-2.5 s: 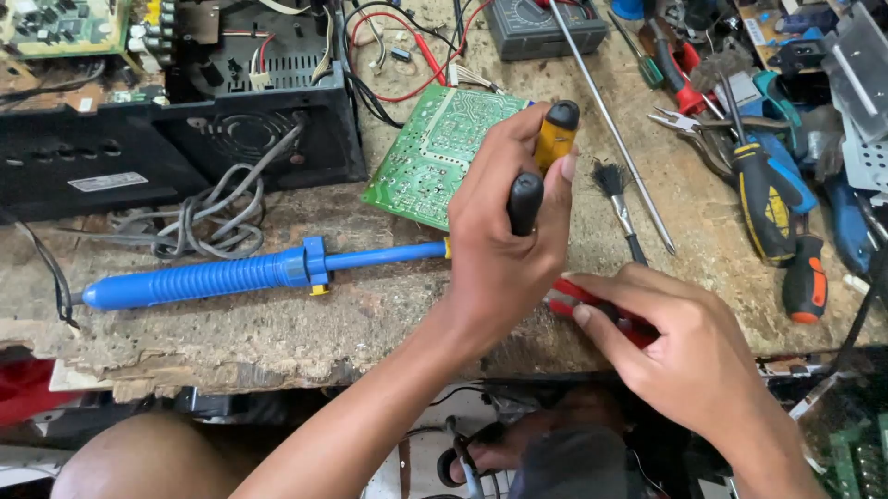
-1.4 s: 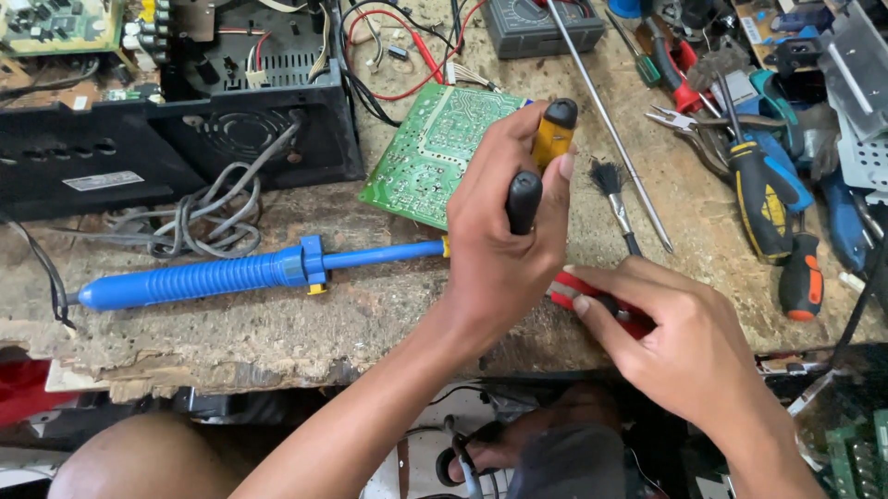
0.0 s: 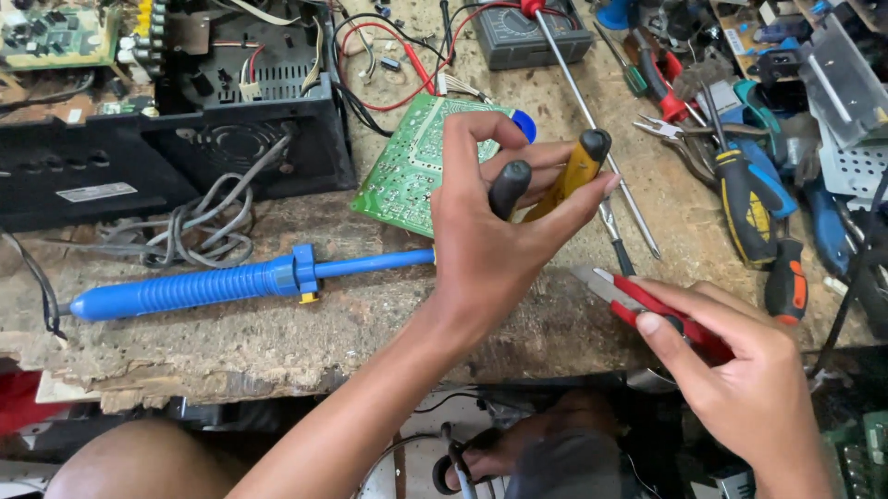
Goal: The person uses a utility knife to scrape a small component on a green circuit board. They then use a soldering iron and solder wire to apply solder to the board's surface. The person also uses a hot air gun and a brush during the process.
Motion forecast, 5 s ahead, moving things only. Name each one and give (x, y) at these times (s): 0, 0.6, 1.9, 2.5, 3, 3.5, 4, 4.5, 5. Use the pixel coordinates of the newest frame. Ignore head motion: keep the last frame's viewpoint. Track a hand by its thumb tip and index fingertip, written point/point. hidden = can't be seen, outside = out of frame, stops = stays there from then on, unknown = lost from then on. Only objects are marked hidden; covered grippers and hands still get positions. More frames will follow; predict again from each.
red utility knife: (666, 317) (701, 321) (643, 320) (609, 318) (599, 312) (600, 313) (605, 306) stops
pliers with yellow and black handles: (551, 187) (576, 202) (517, 196) (498, 178) (509, 181) stops
left hand: (615, 188)/(536, 149) (625, 210)/(576, 140) (550, 218)/(556, 153) (532, 188)/(533, 159) (542, 190)/(537, 168) stops
right hand: (642, 320)/(634, 282) (678, 321)/(670, 283) (619, 325)/(602, 285) (583, 322)/(579, 296) (574, 310)/(567, 283) (576, 313)/(570, 290) (583, 306)/(571, 273) stops

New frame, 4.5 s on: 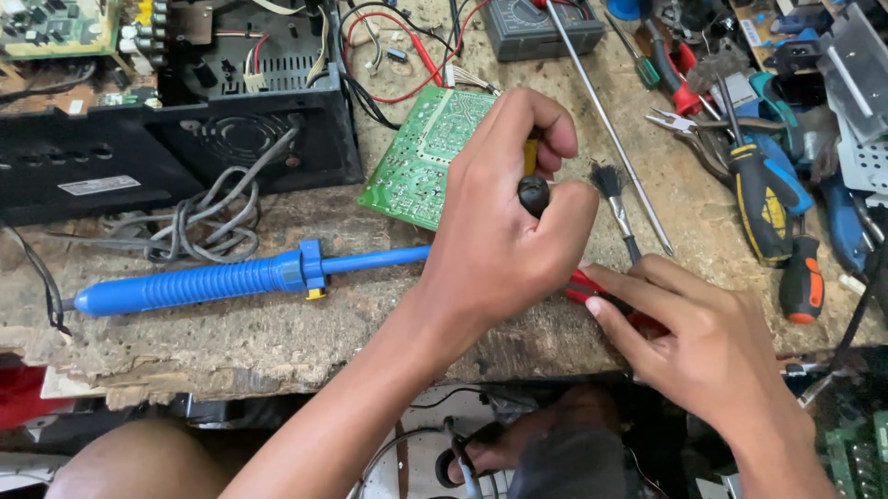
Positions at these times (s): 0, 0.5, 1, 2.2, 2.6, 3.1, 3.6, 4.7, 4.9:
pliers with yellow and black handles: (533, 177) (533, 179) (536, 182) (540, 185) (539, 184) (538, 182) (541, 186) stops
left hand: (566, 183)/(564, 164) (568, 185)/(561, 168) (569, 189)/(565, 169) (574, 193)/(569, 172) (572, 192)/(568, 171) (572, 194)/(570, 170) (574, 196)/(567, 174) (577, 201)/(575, 177) (578, 200)/(574, 179)

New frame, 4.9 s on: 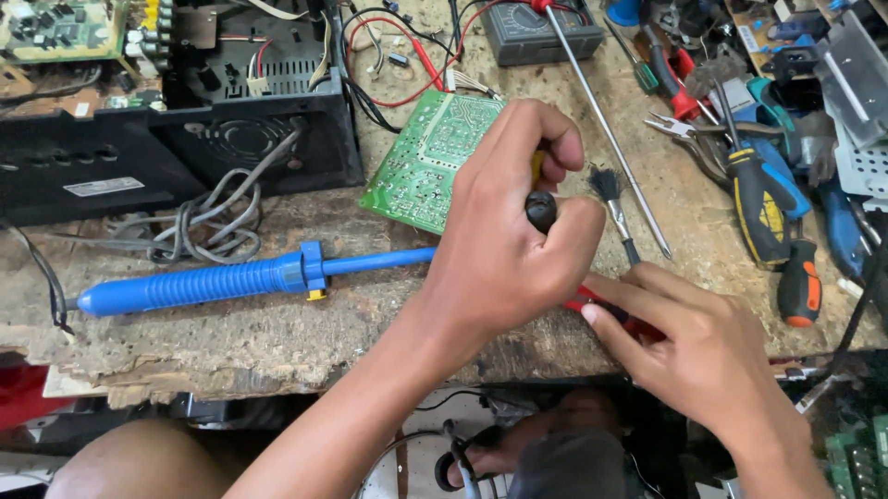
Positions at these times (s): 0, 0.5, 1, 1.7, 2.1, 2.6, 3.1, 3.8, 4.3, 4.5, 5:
red utility knife: (616, 313) (622, 305) (618, 314) (624, 300) (650, 264) (672, 260) (672, 260) (656, 263) (650, 279) (624, 334) (627, 330)
pliers with yellow and black handles: (538, 191) (538, 191) (541, 192) (543, 190) (554, 204) (587, 210) (576, 184) (566, 178) (566, 187) (562, 185) (555, 186)
left hand: (571, 201)/(566, 181) (568, 203)/(565, 180) (573, 203)/(570, 180) (576, 202)/(569, 177) (580, 213)/(580, 183) (605, 187)/(595, 166) (623, 219)/(596, 170) (629, 160)/(601, 180) (626, 171)/(597, 186) (619, 176)/(597, 188) (611, 174)/(588, 193)
right hand: (591, 312)/(586, 284) (596, 301)/(591, 273) (593, 315)/(584, 289) (597, 297)/(595, 271) (626, 257)/(632, 230) (499, 343)/(537, 227) (466, 264)/(466, 214) (634, 282)/(642, 241) (654, 292)/(637, 271) (607, 322)/(597, 307) (611, 317)/(621, 316)

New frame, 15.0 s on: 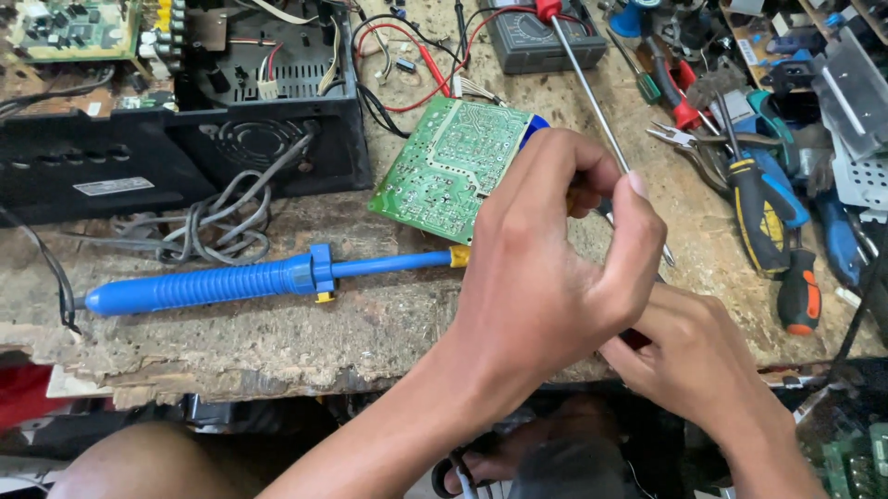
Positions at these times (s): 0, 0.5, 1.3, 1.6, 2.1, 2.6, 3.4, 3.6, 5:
red utility knife: (633, 338) (632, 340) (641, 333) (642, 334) (731, 260) (813, 256) stops
pliers with yellow and black handles: (574, 193) (576, 193) (579, 193) (578, 194) (573, 199) (577, 217) (517, 151) (523, 148) (565, 191)
left hand: (632, 190)/(608, 206) (628, 187)/(611, 201) (632, 190)/(611, 204) (632, 190)/(611, 204) (629, 189)/(614, 200) (639, 206)/(642, 154) (543, 151)/(526, 93) (542, 154)/(526, 98) (575, 212)/(625, 149)
right hand: (611, 328)/(625, 329) (610, 328)/(618, 327) (612, 320)/(632, 324) (616, 321)/(631, 325) (697, 252)/(698, 234) (545, 345)/(561, 284) (540, 319)/(552, 287) (537, 305)/(553, 279) (557, 300)/(574, 292)

